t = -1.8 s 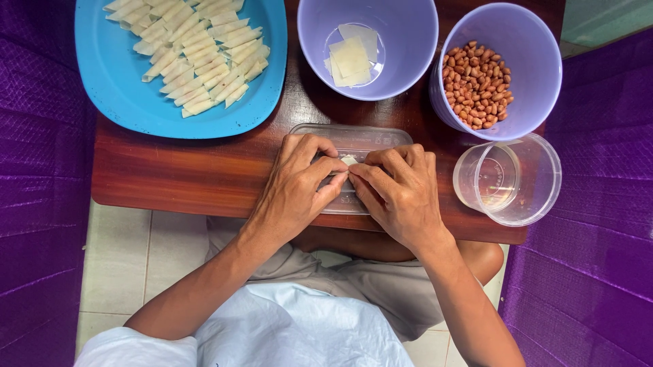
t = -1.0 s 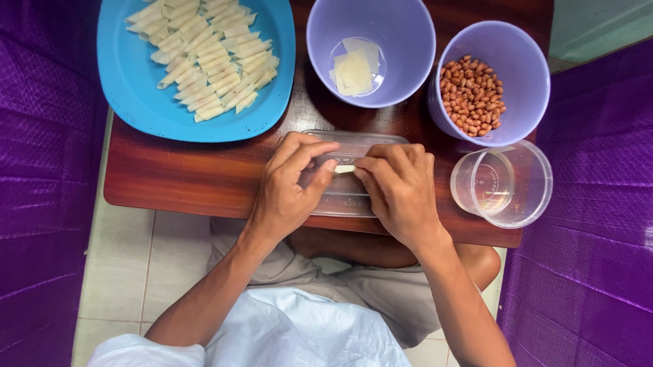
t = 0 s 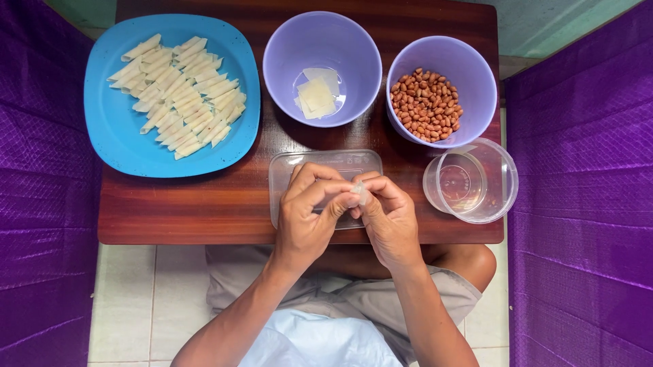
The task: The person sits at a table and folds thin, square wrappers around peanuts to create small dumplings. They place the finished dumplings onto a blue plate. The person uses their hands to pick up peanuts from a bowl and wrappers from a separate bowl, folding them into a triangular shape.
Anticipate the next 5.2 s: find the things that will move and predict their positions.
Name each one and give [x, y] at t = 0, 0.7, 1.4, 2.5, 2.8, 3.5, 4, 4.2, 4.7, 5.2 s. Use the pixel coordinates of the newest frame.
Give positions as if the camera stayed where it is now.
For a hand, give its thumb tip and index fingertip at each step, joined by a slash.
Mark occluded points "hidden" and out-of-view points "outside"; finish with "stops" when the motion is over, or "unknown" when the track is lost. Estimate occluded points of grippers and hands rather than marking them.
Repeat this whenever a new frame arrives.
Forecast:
rolled white wrapper dumpling: [360, 194] [348, 194] [419, 198] [406, 207] [428, 197] [433, 213] [432, 219] [431, 216] [424, 215] [387, 211]
left hand: [357, 192]/[356, 186] [349, 195]/[348, 192] [422, 202]/[415, 204] [420, 220]/[422, 209] [431, 197]/[432, 200] [442, 215]/[439, 218] [440, 222]/[437, 222] [437, 222]/[434, 220] [435, 228]/[426, 221] [404, 222]/[398, 212]
right hand: [361, 192]/[354, 195] [357, 197]/[360, 176] [446, 204]/[451, 212] [417, 217]/[449, 180] [439, 211]/[443, 208] [457, 219]/[456, 209] [443, 219]/[450, 212] [442, 215]/[448, 212] [442, 226]/[442, 218] [401, 219]/[407, 208]

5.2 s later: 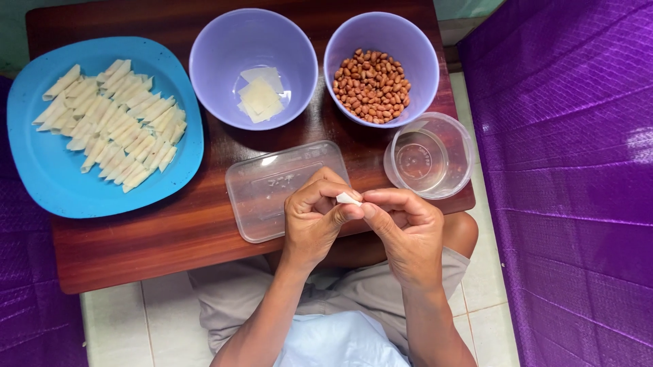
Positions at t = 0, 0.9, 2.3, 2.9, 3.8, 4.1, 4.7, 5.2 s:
rolled white wrapper dumpling: [348, 199] [338, 226] [337, 208] [321, 196] [80, 67] [92, 63] [93, 71] [95, 74]
left hand: [363, 207]/[358, 198] [351, 238]/[338, 202] [339, 214]/[335, 191] [296, 222]/[298, 223] outside [57, 64]/[49, 56] [67, 72]/[64, 62] [70, 75]/[70, 65]
right hand: [365, 204]/[369, 192] [348, 223]/[347, 216] [343, 218]/[357, 189] [314, 207]/[324, 172] [77, 67]/[44, 48] [91, 50]/[45, 29] [78, 49]/[13, 35] [87, 56]/[7, 32]

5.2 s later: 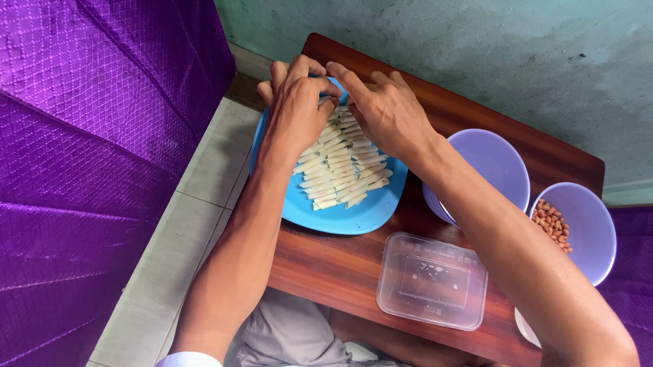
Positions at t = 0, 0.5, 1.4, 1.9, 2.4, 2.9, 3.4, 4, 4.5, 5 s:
thin square white wrapper: hidden hidden hidden [439, 195] [498, 246] [537, 304] [458, 294] [460, 296] [458, 299] [469, 311]
left hand: [334, 104]/[341, 99] [335, 102]/[340, 102] [500, 156]/[503, 155] [503, 167]/[510, 163] [509, 179]/[517, 166] [479, 282]/[487, 266] [439, 304]/[446, 284] [445, 303]/[443, 297] [454, 308]/[450, 303] [470, 313]/[472, 309]
right hand: [357, 99]/[333, 64] [357, 98]/[337, 57] [463, 188]/[462, 176] [451, 192]/[453, 184] [508, 261]/[508, 217] [540, 317]/[565, 313] [476, 314]/[484, 306] [476, 318]/[481, 305] [489, 319]/[488, 308] [465, 314]/[480, 298]

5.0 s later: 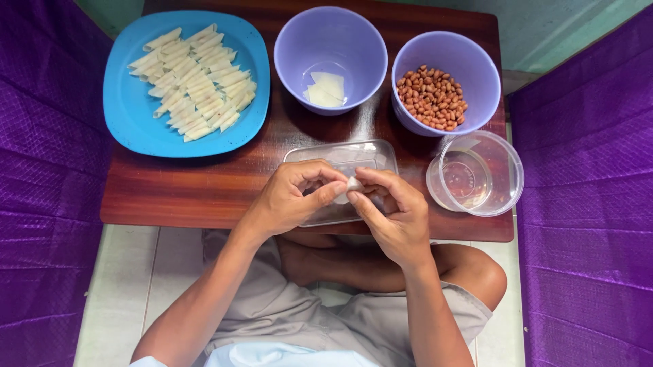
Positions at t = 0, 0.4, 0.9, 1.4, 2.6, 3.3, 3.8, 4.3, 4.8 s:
thin square white wrapper: [349, 188] [338, 173] [335, 182] [343, 176] [346, 178] [340, 176] [343, 179] [354, 181] [341, 178]
left hand: [345, 187]/[350, 184] [336, 161]/[343, 162] [347, 173]/[345, 168] [341, 169]/[342, 164] [341, 172]/[342, 172] [333, 166]/[334, 168] [343, 175]/[345, 173] [340, 177]/[340, 173] [338, 170]/[340, 166]
right hand: [350, 194]/[357, 171] [356, 180]/[359, 164] [345, 179]/[355, 159] [353, 171]/[352, 168] [359, 171]/[356, 171] [348, 183]/[351, 171] [349, 173]/[348, 171] [365, 173]/[369, 168] [349, 183]/[358, 171]

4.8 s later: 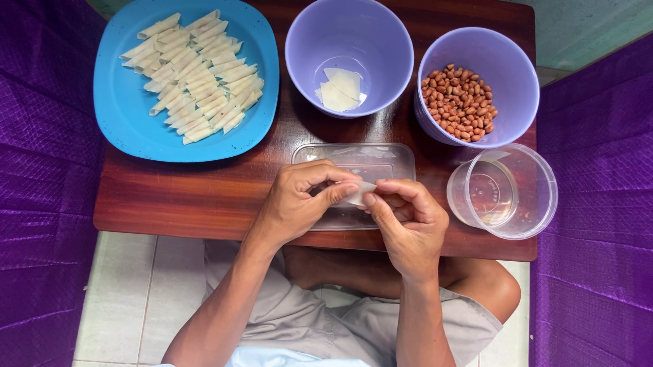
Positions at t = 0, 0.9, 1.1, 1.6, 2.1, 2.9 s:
thin square white wrapper: [360, 193] [369, 189] [362, 196] [366, 202] [376, 205] [375, 205]
left hand: [359, 186]/[361, 182] [359, 194]/[363, 169] [361, 197]/[365, 176] [357, 199]/[360, 193] [365, 206]/[366, 198] [364, 205]/[362, 200]
right hand: [368, 197]/[379, 184] [365, 191]/[375, 175] [363, 193]/[368, 193] [363, 196]/[368, 200] [367, 196]/[377, 194] [369, 200]/[372, 194]

